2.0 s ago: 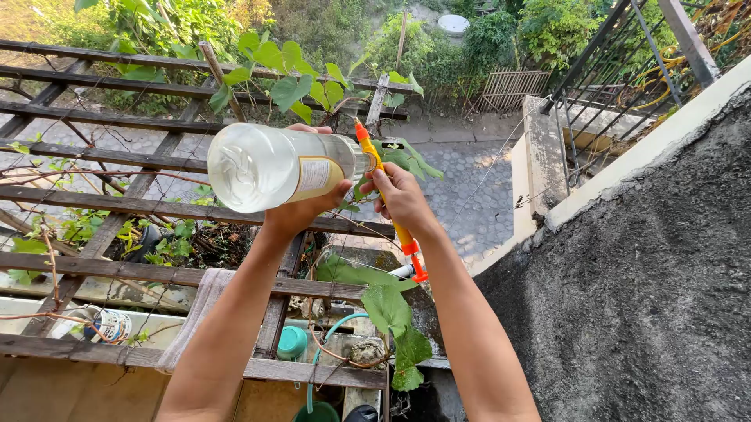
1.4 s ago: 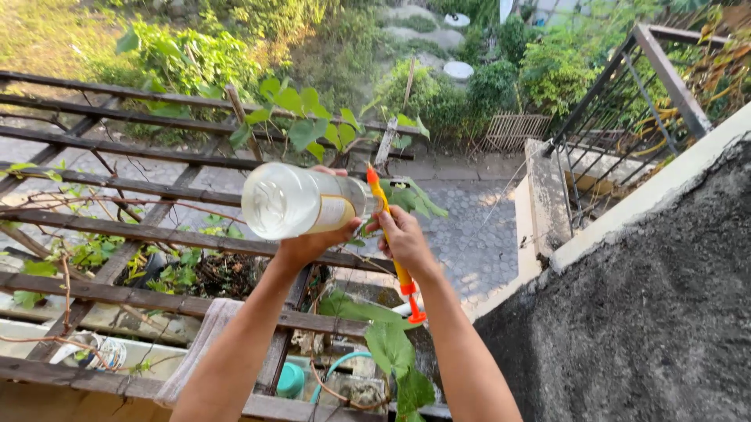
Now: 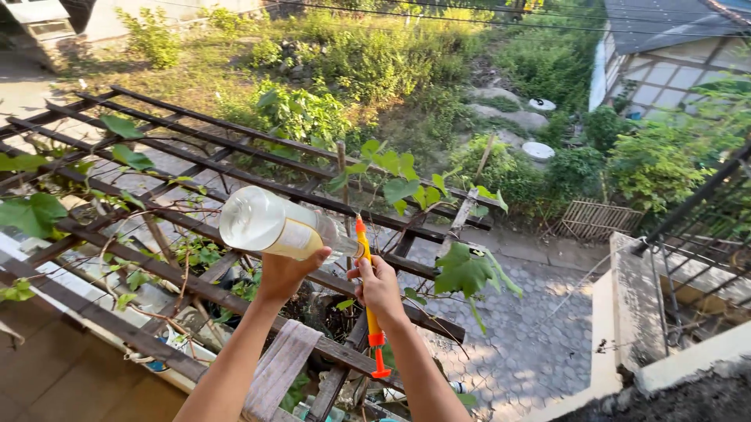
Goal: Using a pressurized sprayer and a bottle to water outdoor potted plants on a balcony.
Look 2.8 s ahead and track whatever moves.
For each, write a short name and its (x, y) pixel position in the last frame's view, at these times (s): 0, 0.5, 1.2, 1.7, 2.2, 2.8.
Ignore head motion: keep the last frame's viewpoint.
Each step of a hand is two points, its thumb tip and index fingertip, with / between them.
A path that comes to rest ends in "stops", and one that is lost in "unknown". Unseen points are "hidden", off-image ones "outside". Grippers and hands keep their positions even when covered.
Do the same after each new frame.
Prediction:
clear bottle with yellow and orange pump sprayer attached: (305, 237) (286, 245) (407, 306) (465, 361) outside outside
left hand: (328, 252)/(318, 241) (312, 260)/(297, 253) (439, 335)/(423, 315) (510, 421)/(489, 367) outside outside
right hand: (363, 259)/(355, 265) (354, 279)/(346, 288) (455, 368)/(444, 376) outside outside outside

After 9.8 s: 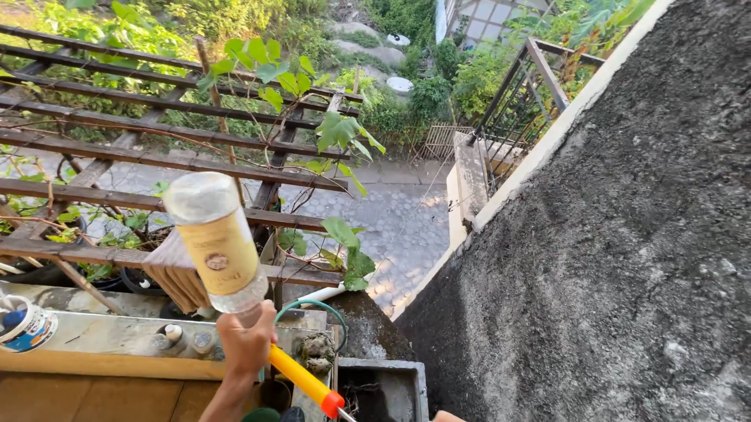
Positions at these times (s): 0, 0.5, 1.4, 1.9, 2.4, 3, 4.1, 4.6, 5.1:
clear bottle with yellow and orange pump sprayer attached: (232, 273) (247, 285) (239, 295) (233, 302) (214, 289) (236, 290) (225, 285) (230, 274) (241, 278)
left hand: (269, 303)/(273, 316) (284, 314)/(288, 328) (276, 320)/(283, 335) (271, 327)/(274, 339) (257, 312)/(263, 323) (273, 314)/(274, 317) (266, 309)/(268, 324) (274, 299)/(280, 311) (277, 306)/(281, 314)
right hand: (381, 420)/outside outside outside (350, 415)/outside outside (368, 389)/(380, 414) (345, 398)/(361, 418) outside (373, 387)/(383, 411)

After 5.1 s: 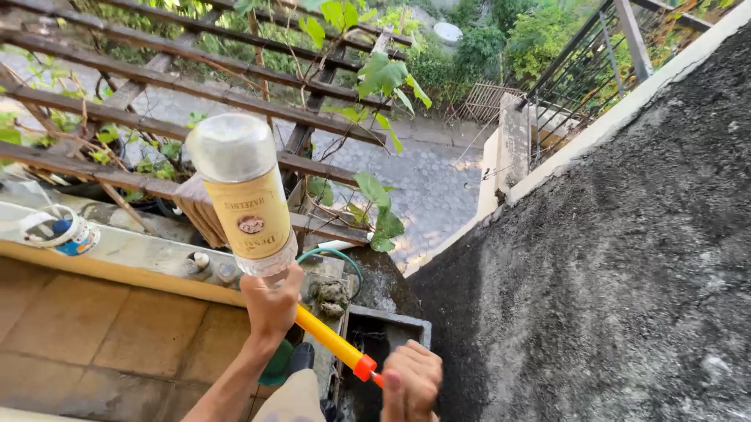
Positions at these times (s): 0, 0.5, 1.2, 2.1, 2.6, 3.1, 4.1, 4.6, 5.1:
clear bottle with yellow and orange pump sprayer attached: (261, 234) (262, 251) (324, 259) (279, 226) (312, 176) (306, 134) (255, 113) (227, 95) (248, 140)
left hand: (296, 265)/(298, 273) (307, 266)/(304, 274) (344, 291)/(335, 256) (306, 247)/(293, 237) (342, 191)/(330, 149) (335, 152)/(322, 149) (286, 122)/(271, 124) (259, 99)/(246, 99) (275, 145)/(266, 144)
right hand: (388, 367)/(396, 389) (376, 321)/(361, 321) (379, 305)/(365, 308) (351, 257)/(340, 265) (376, 215)/(363, 221) (368, 179)/(356, 184) (328, 145)/(317, 154) (304, 135)/(294, 144) (314, 160)/(304, 168)

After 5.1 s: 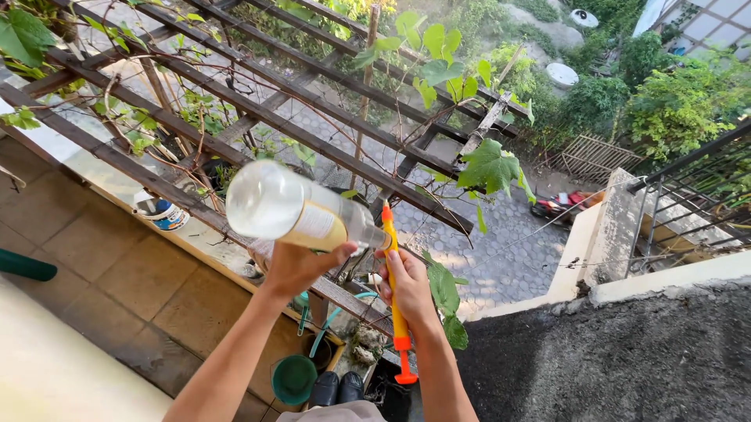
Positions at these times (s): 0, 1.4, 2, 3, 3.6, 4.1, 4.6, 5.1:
clear bottle with yellow and orange pump sprayer attached: (326, 223) (356, 184) (292, 162) (38, 239) (80, 285) (70, 280) (50, 223) (60, 218)
left hand: (353, 249)/(343, 240) (387, 216)/(376, 194) (317, 186)/(307, 164) (69, 252)/(52, 247) (98, 296)/(76, 282) (94, 290)/(74, 276) (80, 239)/(55, 218) (90, 233)/(64, 214)
right hand: (392, 253)/(378, 257) (422, 235)/(407, 238) (364, 206)/(352, 214) (186, 235)/(179, 249) (203, 274)/(198, 289) (198, 269)/(192, 283) (186, 224)/(179, 239) (195, 221)/(187, 235)

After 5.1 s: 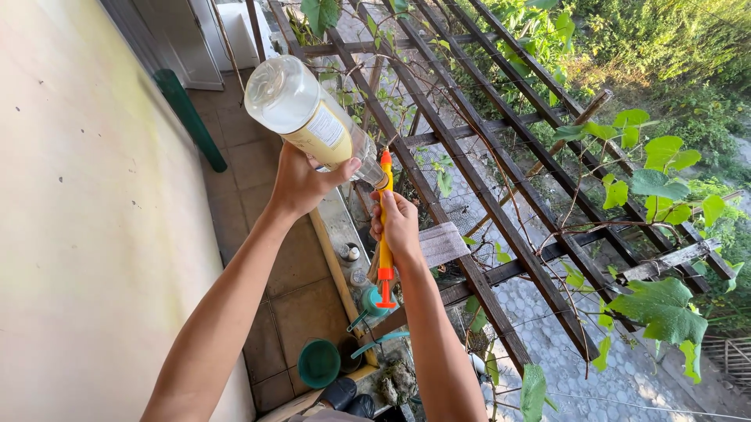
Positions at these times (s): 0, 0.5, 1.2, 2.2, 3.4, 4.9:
clear bottle with yellow and orange pump sprayer attached: (330, 140) (381, 143) (503, 179) (635, 185) (612, 212) (637, 340)
left hand: (356, 164)/(349, 142) (405, 170)/(399, 146) (528, 216)/(529, 191) (669, 220)/(664, 171) (644, 244)/(642, 194) (670, 388)/(670, 330)
right hand: (387, 192)/(373, 198) (427, 201)/(413, 204) (525, 251)/(509, 248) (586, 262)/(562, 255) (555, 267)/(535, 258) (560, 382)/(543, 367)

